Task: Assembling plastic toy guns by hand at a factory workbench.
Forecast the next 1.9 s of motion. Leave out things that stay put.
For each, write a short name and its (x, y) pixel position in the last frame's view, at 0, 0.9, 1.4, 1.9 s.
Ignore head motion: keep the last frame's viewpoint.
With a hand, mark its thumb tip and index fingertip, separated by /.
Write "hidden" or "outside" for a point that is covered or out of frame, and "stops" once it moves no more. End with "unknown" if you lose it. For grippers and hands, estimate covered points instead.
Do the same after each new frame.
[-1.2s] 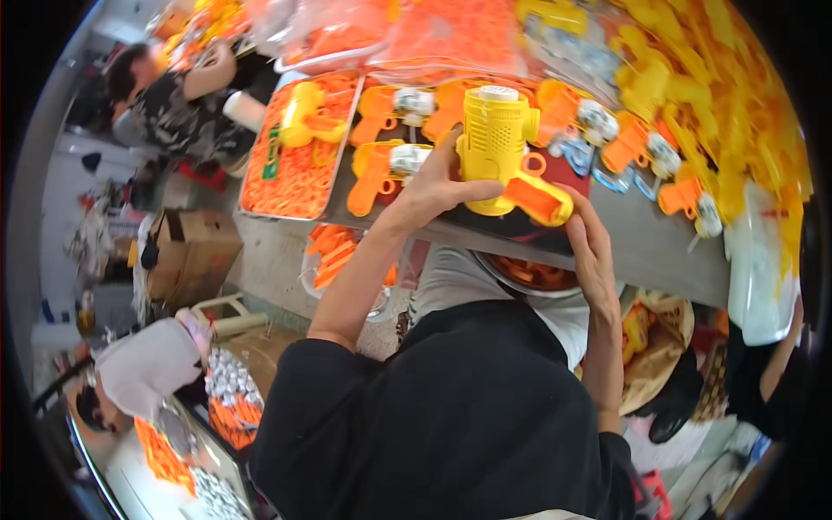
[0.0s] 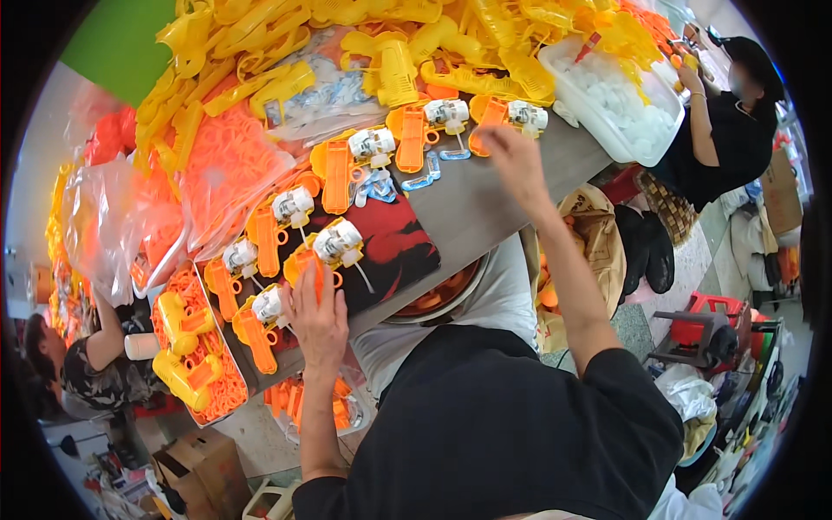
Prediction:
orange gun body with white motor: (318, 257) (352, 278) (348, 290) (347, 290)
yellow perforated gun shell: (390, 65) (382, 194) (368, 238) (367, 240)
left hand: (339, 292)/(326, 266) (360, 242)/(356, 178) (367, 265)/(362, 221) (364, 264)/(360, 224)
right hand: (480, 140)/(476, 131) (367, 154)/(349, 159) (404, 244)/(377, 196) (397, 248)/(372, 201)

